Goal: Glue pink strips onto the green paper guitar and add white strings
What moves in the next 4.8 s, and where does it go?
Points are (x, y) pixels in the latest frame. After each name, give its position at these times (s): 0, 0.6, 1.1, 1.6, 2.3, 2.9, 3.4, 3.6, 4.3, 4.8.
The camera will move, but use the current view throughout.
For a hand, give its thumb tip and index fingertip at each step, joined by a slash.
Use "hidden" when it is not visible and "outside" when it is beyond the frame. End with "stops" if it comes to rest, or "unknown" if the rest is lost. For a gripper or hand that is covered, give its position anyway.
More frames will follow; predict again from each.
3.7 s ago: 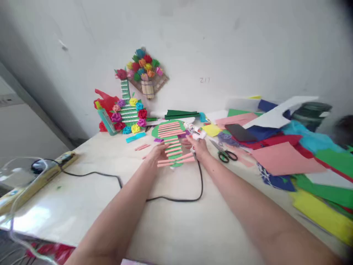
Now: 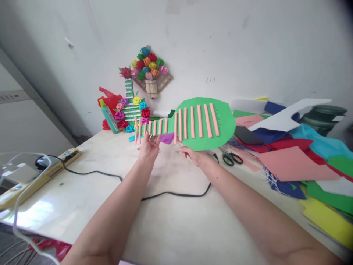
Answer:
green paper guitar with pink strips: (191, 124) (176, 129) (174, 129) (173, 129) (170, 132) stops
left hand: (147, 132)/(148, 128) (135, 133)/(139, 131) (149, 132)/(151, 134) (151, 133)/(149, 134) (147, 132)/(148, 131) (142, 131)/(144, 130) (126, 134)/(133, 130) (126, 134)/(134, 130) (138, 131)/(139, 129) (144, 132)/(144, 130)
right hand: (180, 148)/(179, 145) (201, 132)/(202, 126) (196, 134)/(197, 128) (195, 135)/(197, 128) (194, 137)/(195, 131) stops

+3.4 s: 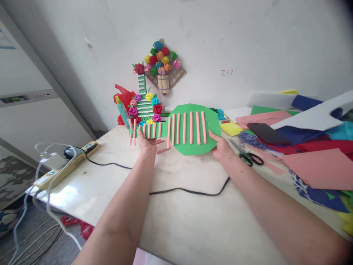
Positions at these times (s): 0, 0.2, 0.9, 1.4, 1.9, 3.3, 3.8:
green paper guitar with pink strips: (184, 129) (184, 129) (183, 129) (184, 128) (183, 129) (187, 118) (188, 118)
left hand: (139, 129)/(145, 126) (139, 129)/(146, 125) (150, 127)/(151, 125) (156, 127)/(156, 125) (163, 127)/(162, 128) (148, 120)/(150, 122) (162, 127)/(167, 133)
right hand: (209, 133)/(209, 127) (208, 133)/(209, 128) (209, 133)/(209, 127) (209, 133)/(210, 128) (208, 133)/(209, 127) (213, 126)/(212, 127) (213, 127)/(212, 127)

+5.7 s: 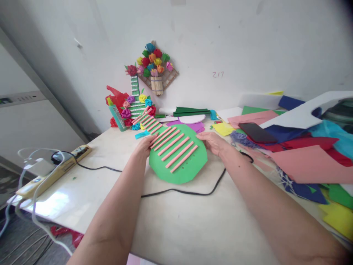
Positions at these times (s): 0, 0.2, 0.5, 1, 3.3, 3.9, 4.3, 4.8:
green paper guitar with pink strips: (172, 145) (170, 145) (172, 138) (172, 136) (186, 147) stops
short pink paper strip: hidden hidden hidden hidden (152, 145) (152, 145) (153, 143) (160, 139)
left hand: (158, 134)/(158, 133) (146, 128)/(156, 132) (151, 131)/(161, 135) (157, 137)/(159, 136) unknown
right hand: (196, 137)/(195, 137) (195, 139)/(195, 139) (197, 136)/(197, 136) (194, 140)/(190, 142) (203, 136)/(204, 134) stops

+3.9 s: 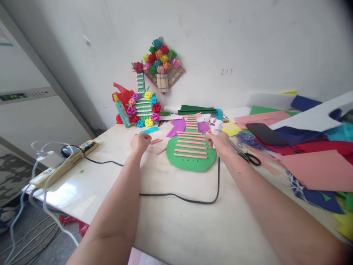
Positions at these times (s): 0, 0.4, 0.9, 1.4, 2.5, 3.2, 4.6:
white hot glue gun: (215, 126) (214, 124) (214, 124) (217, 123) (203, 128) stops
short pink paper strip: (157, 142) (157, 141) (165, 136) (167, 137) (188, 145) (187, 138) (158, 135)
left hand: (151, 139)/(150, 138) (159, 140)/(156, 141) (164, 136)/(165, 135) (167, 136)/(166, 135) (190, 142)/(189, 142) (187, 139)/(184, 142) (161, 138)/(158, 141)
right hand: (207, 136)/(207, 133) (207, 136)/(207, 133) (204, 135)/(207, 134) (206, 132)/(208, 131) (193, 139)/(196, 134) (197, 133)/(199, 132) (194, 136)/(197, 141)

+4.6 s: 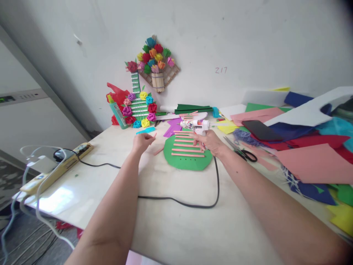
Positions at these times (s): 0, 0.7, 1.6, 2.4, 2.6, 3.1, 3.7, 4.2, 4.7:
white hot glue gun: (200, 126) (207, 119) (201, 125) (204, 123) (216, 119) (220, 120) (221, 120) (220, 120) (208, 122)
short pink paper strip: (154, 135) hidden (156, 143) stops
short pink paper strip: (158, 152) (158, 148) (187, 140) (187, 139) (184, 135) (184, 123) (188, 126) (189, 120) (187, 132)
left hand: (158, 138)/(154, 141) (161, 149)/(156, 148) (186, 144)/(184, 137) (185, 144)/(185, 146) (184, 138)/(181, 139) (186, 128)/(185, 127) (187, 130)/(187, 128) (189, 124)/(187, 124) (186, 134)/(185, 138)
right hand: (191, 135)/(194, 140) (197, 128)/(200, 134) (190, 133)/(194, 132) (192, 131)/(195, 130) (203, 125)/(206, 127) (209, 124)/(212, 125) (208, 124)/(211, 126) (207, 125)/(209, 126) (196, 128)/(201, 129)

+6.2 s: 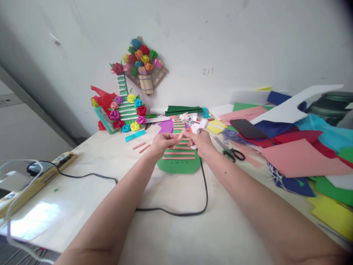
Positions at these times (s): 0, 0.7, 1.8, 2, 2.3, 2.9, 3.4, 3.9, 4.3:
white hot glue gun: (195, 124) (197, 123) (195, 124) (194, 123) (191, 126) (189, 128) (188, 128) (191, 127) (191, 126)
short pink paper strip: (180, 137) (181, 143) (175, 138) (167, 135) stops
left hand: (181, 140)/(178, 140) (181, 142)/(182, 144) (173, 139)/(175, 138) (166, 136)/(168, 135) (164, 136)/(165, 135) (163, 135)/(165, 133) (163, 135)/(165, 131) (164, 135)/(166, 134) (164, 136)/(166, 134)
right hand: (184, 131)/(188, 132) (184, 131)/(188, 130) (184, 130)/(186, 131) (185, 129)/(185, 134) (183, 132)/(183, 137) (180, 136)/(184, 139) (180, 137)/(184, 139) (181, 137)/(186, 138) (181, 135)/(187, 138)

